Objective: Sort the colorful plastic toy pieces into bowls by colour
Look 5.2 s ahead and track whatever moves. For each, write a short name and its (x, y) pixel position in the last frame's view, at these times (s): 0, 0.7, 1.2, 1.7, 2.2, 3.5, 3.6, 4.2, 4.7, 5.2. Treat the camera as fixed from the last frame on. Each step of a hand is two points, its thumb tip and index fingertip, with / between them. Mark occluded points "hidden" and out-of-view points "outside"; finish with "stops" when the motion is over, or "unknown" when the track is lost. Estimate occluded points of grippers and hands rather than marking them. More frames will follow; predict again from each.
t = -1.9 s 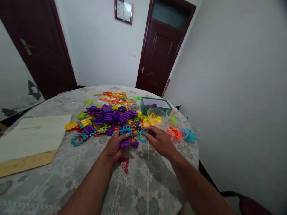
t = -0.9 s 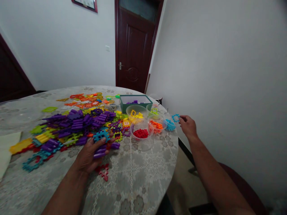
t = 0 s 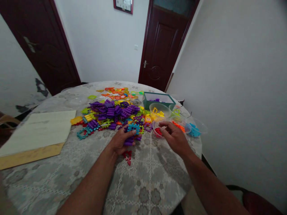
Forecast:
light blue gear piece: (133, 128) (157, 128) (201, 121) (196, 124) hidden hidden hidden hidden hidden hidden
dark purple flat piece: hidden (129, 128) (129, 127) (130, 127) (131, 132) (128, 131) (129, 131) (146, 122) (161, 100) hidden
purple ridged block: (129, 142) (127, 138) (126, 136) (126, 137) (127, 140) (126, 139) (126, 139) (126, 138) stops
left hand: (138, 131)/(134, 126) (134, 127)/(133, 126) (127, 121)/(135, 125) (125, 121)/(134, 123) (130, 123)/(134, 127) (130, 128)/(133, 124) (132, 129)/(134, 125) (131, 129)/(132, 125) (127, 123)/(132, 124) (123, 122)/(131, 124)
right hand: (162, 129)/(159, 125) (162, 128)/(162, 128) (207, 125)/(204, 122) (202, 125)/(198, 122) (158, 130)/(155, 126) (143, 120)/(139, 116) (137, 130)/(130, 125) (149, 124)/(148, 122) (151, 113)/(149, 111) (127, 143)/(123, 134)

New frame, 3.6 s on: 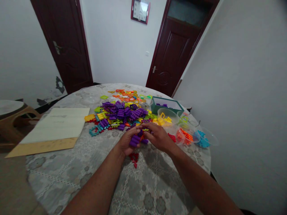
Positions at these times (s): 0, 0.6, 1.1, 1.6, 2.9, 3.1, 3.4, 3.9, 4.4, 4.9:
dark purple flat piece: (139, 133) (156, 126) (171, 105) hidden hidden hidden hidden hidden hidden hidden
purple ridged block: (135, 141) (134, 139) (134, 138) (134, 138) (205, 133) (190, 131) (171, 104) hidden hidden hidden
orange gear ring: hidden (140, 134) (139, 133) hidden (140, 128) (140, 127) (140, 127) (147, 131) (155, 136) (174, 99)
left hand: (141, 131)/(143, 128) (139, 131)/(141, 127) (136, 125)/(140, 126) (132, 123)/(140, 126) (138, 130)/(139, 126) (139, 128)/(138, 124) (139, 128)/(137, 125) (145, 130)/(143, 128) (147, 134)/(144, 133) (143, 129)/(139, 130)
right hand: (146, 132)/(140, 127) (158, 128)/(157, 126) (161, 118)/(158, 116) (135, 145)/(132, 136) (208, 132)/(206, 131) (192, 130)/(190, 128) (173, 105)/(173, 103) (153, 131)/(150, 130) (159, 137)/(156, 137) (178, 103)/(176, 100)

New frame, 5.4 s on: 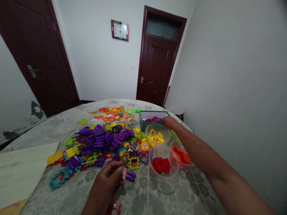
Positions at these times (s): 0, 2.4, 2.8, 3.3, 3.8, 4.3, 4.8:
orange gear ring: hidden hidden (160, 115) (179, 141) hidden hidden hidden
left hand: (125, 167)/(123, 167) (130, 175)/(134, 178) (128, 172)/(131, 173) (124, 168)/(125, 167) (114, 165)/(116, 163) outside/(119, 177) (128, 189)/(117, 160)

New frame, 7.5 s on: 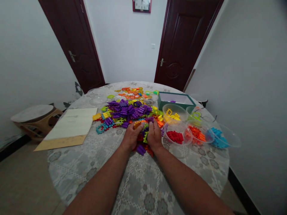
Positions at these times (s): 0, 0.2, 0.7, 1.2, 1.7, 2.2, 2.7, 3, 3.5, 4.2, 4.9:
lime green flat piece: (146, 127) (140, 125) (139, 125) (142, 126) (159, 114) (194, 114) hidden hidden hidden hidden hidden
yellow flat gear piece: (138, 124) (131, 122) (130, 121) (132, 122) (130, 121) (133, 121) (134, 122) (133, 122) (134, 122) (144, 122) hidden
left hand: (144, 125)/(143, 122) (138, 122)/(136, 120) (136, 122)/(134, 120) (139, 122)/(136, 120) (138, 122)/(135, 119) (139, 123)/(137, 119) (140, 123)/(139, 121) (139, 122)/(138, 121) (139, 125)/(137, 122) (145, 129)/(146, 123) (142, 130)/(141, 118)
right hand: (151, 122)/(147, 121) (152, 122)/(148, 121) (146, 125)/(146, 119) (145, 126)/(144, 121) (162, 118)/(161, 111) (198, 111)/(197, 104) (146, 132)/(139, 126) (146, 126)/(142, 124) unknown

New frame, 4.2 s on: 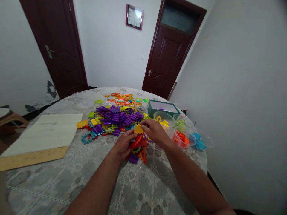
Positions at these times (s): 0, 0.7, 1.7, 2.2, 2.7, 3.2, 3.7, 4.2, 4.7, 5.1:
orange flat piece: (139, 140) (138, 136) (149, 129) (185, 129) hidden hidden hidden hidden hidden hidden
red flat gear piece: hidden (135, 137) (137, 137) (138, 136) (140, 137) (141, 139) (163, 127) hidden hidden hidden
red round gear piece: hidden hidden hidden hidden hidden hidden (141, 138) (141, 137) (148, 133) (167, 130)
left hand: (140, 135)/(140, 130) (137, 137)/(135, 125) (138, 135)/(135, 128) (137, 135)/(135, 127) (138, 135)/(137, 127) (139, 139)/(139, 127) (136, 135)/(136, 127) (132, 129)/(137, 127) (133, 131)/(137, 128) (132, 131)/(135, 130)
right hand: (143, 126)/(139, 126) (145, 135)/(143, 128) (151, 133)/(150, 125) (186, 129)/(184, 123) (159, 133)/(156, 127) (144, 145)/(141, 140) (165, 131)/(164, 129) (144, 145)/(140, 140) (150, 136)/(149, 136) (167, 130)/(166, 130)

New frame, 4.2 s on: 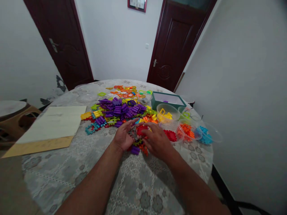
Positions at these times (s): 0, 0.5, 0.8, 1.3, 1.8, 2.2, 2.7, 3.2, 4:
red round gear piece: (142, 130) (149, 126) (169, 123) hidden hidden hidden hidden hidden hidden
gray open frame piece: (134, 134) (132, 133) (132, 133) (133, 134) (143, 126) hidden hidden hidden hidden
left hand: (133, 121)/(139, 119) (134, 124)/(139, 121) (133, 123)/(136, 122) (131, 120)/(133, 125) (119, 119)/(120, 122) (118, 120)/(119, 123) (129, 124)/(129, 120) (144, 158)/(138, 132) unknown
right hand: (144, 138)/(141, 133) (151, 129)/(150, 129) (170, 123)/(169, 122) (137, 141)/(135, 137) (147, 123)/(146, 126) (148, 99)/(146, 98) (145, 133)/(144, 125) (143, 124)/(143, 122) (138, 131)/(136, 126)

